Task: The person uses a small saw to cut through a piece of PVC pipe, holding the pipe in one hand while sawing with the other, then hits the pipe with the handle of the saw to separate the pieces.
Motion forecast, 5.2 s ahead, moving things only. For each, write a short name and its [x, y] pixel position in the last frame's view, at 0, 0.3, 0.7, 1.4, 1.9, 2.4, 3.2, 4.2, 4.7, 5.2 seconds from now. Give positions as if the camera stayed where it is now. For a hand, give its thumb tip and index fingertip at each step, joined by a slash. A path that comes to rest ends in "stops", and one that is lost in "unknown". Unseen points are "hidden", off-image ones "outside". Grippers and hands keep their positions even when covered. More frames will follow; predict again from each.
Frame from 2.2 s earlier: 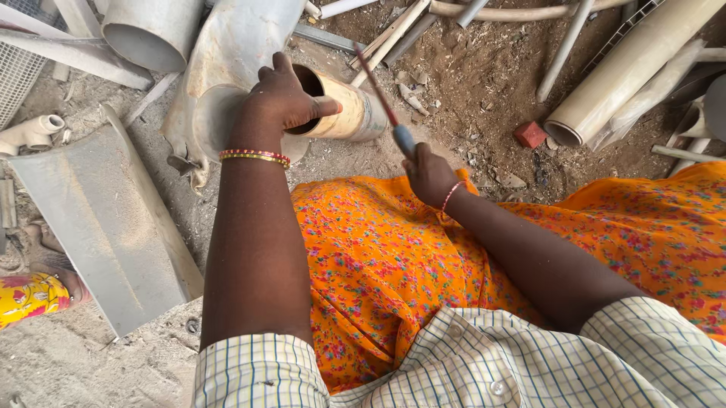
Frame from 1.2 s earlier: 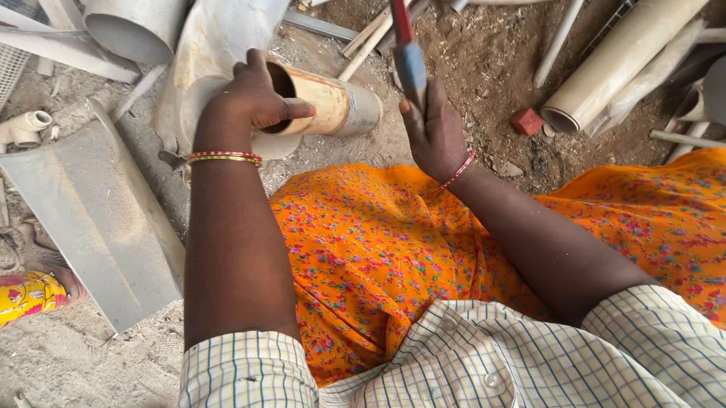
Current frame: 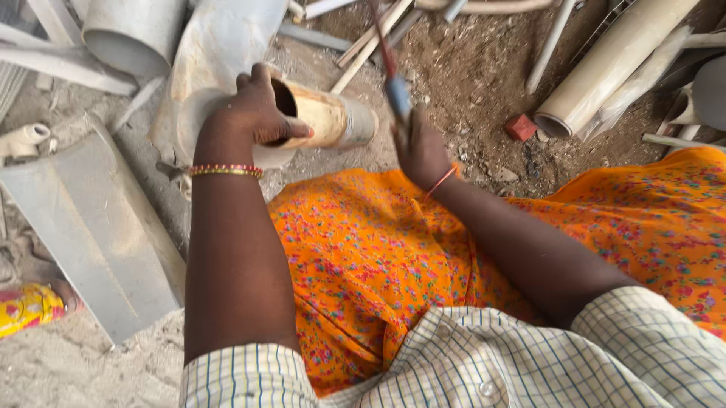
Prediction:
cream PVC pipe with grey coupling: [322, 118] [319, 115] [320, 120] [325, 114] [321, 120] [326, 88] [383, 47] [453, 130] outside outside
red saw blade with blue-taped handle: [389, 66] [373, 115] [371, 128] [428, 35] [444, 67] outside outside outside [708, 17] outside
left hand: [308, 138]/[265, 70] [309, 136]/[264, 69] [318, 134]/[265, 60] [320, 125]/[263, 56] [316, 116]/[260, 59] [194, 53]/[226, 69] [238, 105]/outside [453, 110]/[448, 30] [473, 126]/[444, 25] [404, 14]/outside
right hand: [392, 130]/[407, 124] [385, 149]/[398, 140] [388, 156]/[400, 149] [406, 128]/[428, 111] [430, 122]/[434, 121] [494, 56]/[490, 50] [545, 39]/[559, 22] [510, 86]/[535, 51] [610, 33]/[604, 23] [564, 15]/outside

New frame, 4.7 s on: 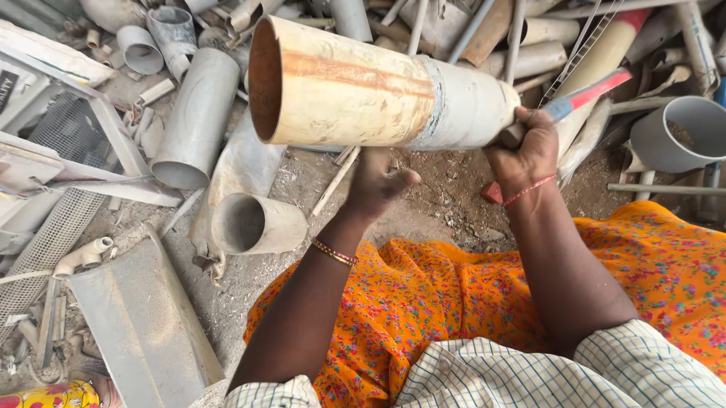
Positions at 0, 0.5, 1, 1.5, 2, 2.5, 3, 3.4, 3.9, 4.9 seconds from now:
cream PVC pipe with grey coupling: [391, 96] [322, 98] [300, 95] [279, 109] [273, 117] [271, 115] [267, 112] [281, 117] [279, 112] [273, 112]
red saw blade with blue-taped handle: [577, 99] [532, 25] [454, 145] [466, 119] [487, 95] [530, 71] [626, 70] [646, 51] outside [425, 144]
left hand: [427, 188]/[398, 124] [363, 125]/[315, 84] [367, 139]/[317, 97] [348, 162]/[292, 109] [334, 152]/[273, 111] [332, 153]/[270, 111] [325, 149]/[262, 108] [327, 150]/[273, 110] [333, 148]/[275, 108] [322, 146]/[267, 110]
right hand: [517, 115]/[514, 108] [477, 109]/[480, 97] [474, 183]/[483, 153] [490, 172]/[501, 140] [491, 172]/[507, 150] [507, 168]/[511, 154] [517, 167]/[520, 162] [550, 155]/[547, 156] [610, 132]/[596, 119] [467, 180]/[460, 186]

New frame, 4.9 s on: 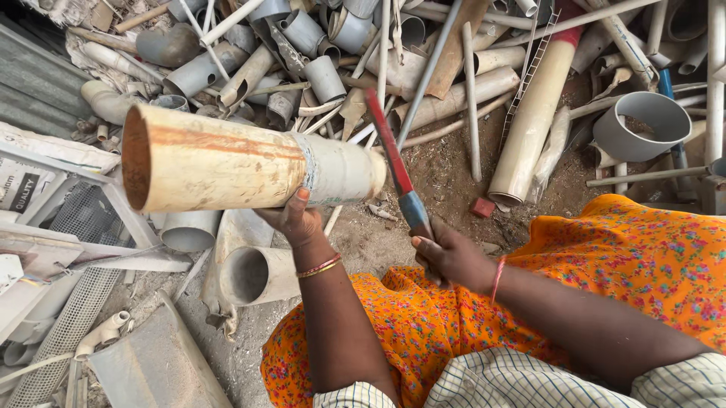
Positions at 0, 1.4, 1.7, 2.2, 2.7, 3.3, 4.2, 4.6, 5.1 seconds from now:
cream PVC pipe with grey coupling: [256, 165] [294, 160] [287, 162] [287, 167] [275, 172] [271, 169] [269, 161] [274, 159] [266, 165]
red saw blade with blue-taped handle: [400, 177] [419, 146] [688, 115] [547, 141] [409, 165] [438, 136] [428, 126] [412, 141] [433, 124]
left hand: [304, 191]/[252, 164] [332, 158]/[279, 160] [320, 157]/[271, 164] [315, 158]/[269, 173] [303, 158]/[260, 176] [304, 163]/[262, 164] [312, 176]/[273, 154] [313, 173]/[272, 155] [306, 175]/[263, 156]
right hand: [443, 206]/[438, 212] [431, 206]/[444, 202] [581, 158]/[599, 137] [476, 197]/[486, 181] [439, 207]/[450, 176] [449, 193]/[461, 166] [440, 199]/[439, 192] [430, 209]/[432, 200] [442, 201]/[449, 187]

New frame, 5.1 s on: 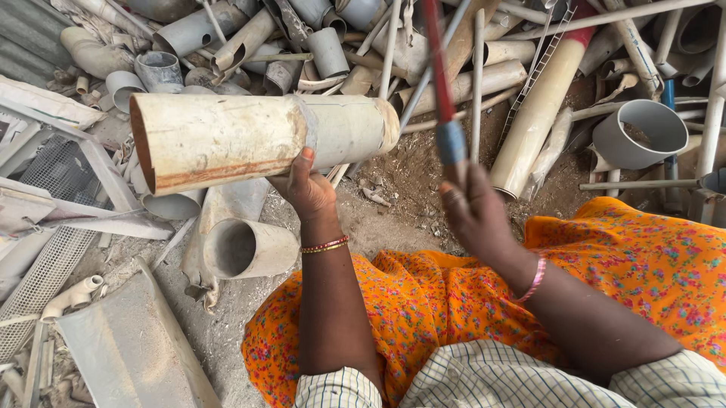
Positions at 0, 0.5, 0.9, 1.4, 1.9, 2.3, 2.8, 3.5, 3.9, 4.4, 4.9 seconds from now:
cream PVC pipe with grey coupling: [267, 136] [268, 130] [263, 136] [268, 131] [270, 134] [273, 139] [291, 129] [348, 137] [313, 129] [308, 129] [313, 132]
red saw blade with blue-taped handle: [445, 107] [470, 93] [457, 101] [615, 54] [664, 74] [635, 86] [533, 81] [573, 70] [702, 161] [546, 111] [451, 116]
left hand: [309, 149]/[264, 127] [304, 148]/[261, 130] [302, 148]/[250, 135] [304, 151]/[262, 134] [305, 153]/[265, 132] [296, 151]/[267, 136] [309, 157]/[296, 123] [351, 166]/[339, 132] [331, 149]/[307, 127] [356, 149]/[319, 125] [366, 151]/[328, 126]
right hand: [447, 187]/[454, 173] [465, 185]/[473, 176] [454, 181]/[467, 167] [518, 158]/[526, 147] [531, 153]/[546, 134] [512, 177]/[521, 154] [480, 150]/[481, 141] [492, 141]/[511, 122] [598, 160]/[614, 148] [493, 173]/[541, 141] [462, 164]/[486, 148]

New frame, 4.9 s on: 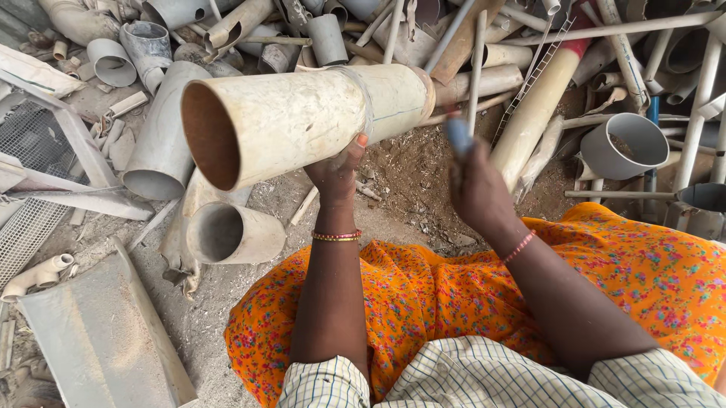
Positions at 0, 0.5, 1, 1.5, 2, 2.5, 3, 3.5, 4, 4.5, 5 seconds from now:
red saw blade with blue-taped handle: [451, 111] [444, 103] [445, 103] [519, 75] [591, 54] [704, 93] [703, 115] [568, 125] [472, 121] [428, 125] [518, 87]
left hand: [364, 140]/[326, 111] [354, 144]/[311, 114] [336, 141]/[294, 115] [340, 131]/[294, 113] [329, 141]/[300, 117] [338, 142]/[305, 115] [351, 147]/[309, 116] [343, 145]/[299, 116] [338, 143]/[293, 118] [334, 140]/[291, 116] [291, 129]/[309, 108]
right hand: [459, 160]/[483, 146] [456, 157]/[472, 143] [451, 170]/[460, 151] [501, 150]/[516, 147] [533, 150]/[543, 137] [566, 160]/[587, 145] [555, 157]/[585, 141] [492, 178]/[516, 160] [459, 174]/[479, 141] [442, 177]/[455, 162] [494, 149]/[507, 133]

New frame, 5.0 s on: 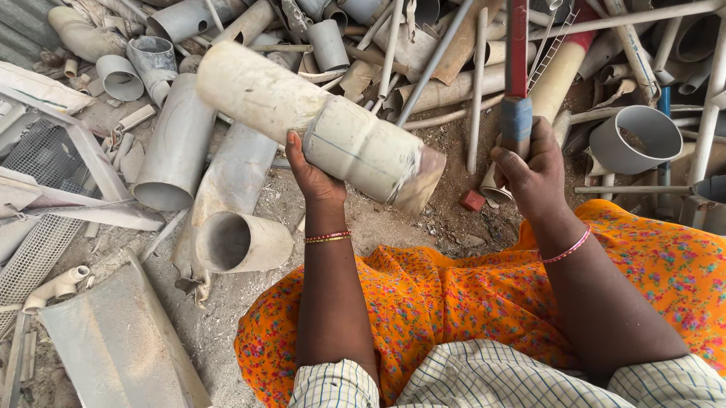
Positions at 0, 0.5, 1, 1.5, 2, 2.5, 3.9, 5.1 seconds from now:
cream PVC pipe with grey coupling: [320, 127] [411, 105] [484, 82] [406, 127] [399, 121] [395, 122] [384, 115] [394, 120]
red saw blade with blue-taped handle: [516, 82] [456, 105] [459, 104] [463, 104] [437, 118] [438, 123] [545, 125] [670, 105]
left hand: [288, 134]/[307, 112] [396, 126]/[374, 90] [483, 195]/[451, 103] [392, 155]/[391, 136] [383, 146]/[384, 133] [380, 147]/[376, 126] [364, 146]/[364, 129] [371, 148]/[367, 124]
right hand: [493, 146]/[507, 129] [471, 163]/[446, 143] [535, 132]/[477, 124] [470, 160]/[479, 131] [467, 159]/[453, 162] [479, 153]/[445, 163] [486, 180]/[511, 147] [556, 173]/[584, 143]

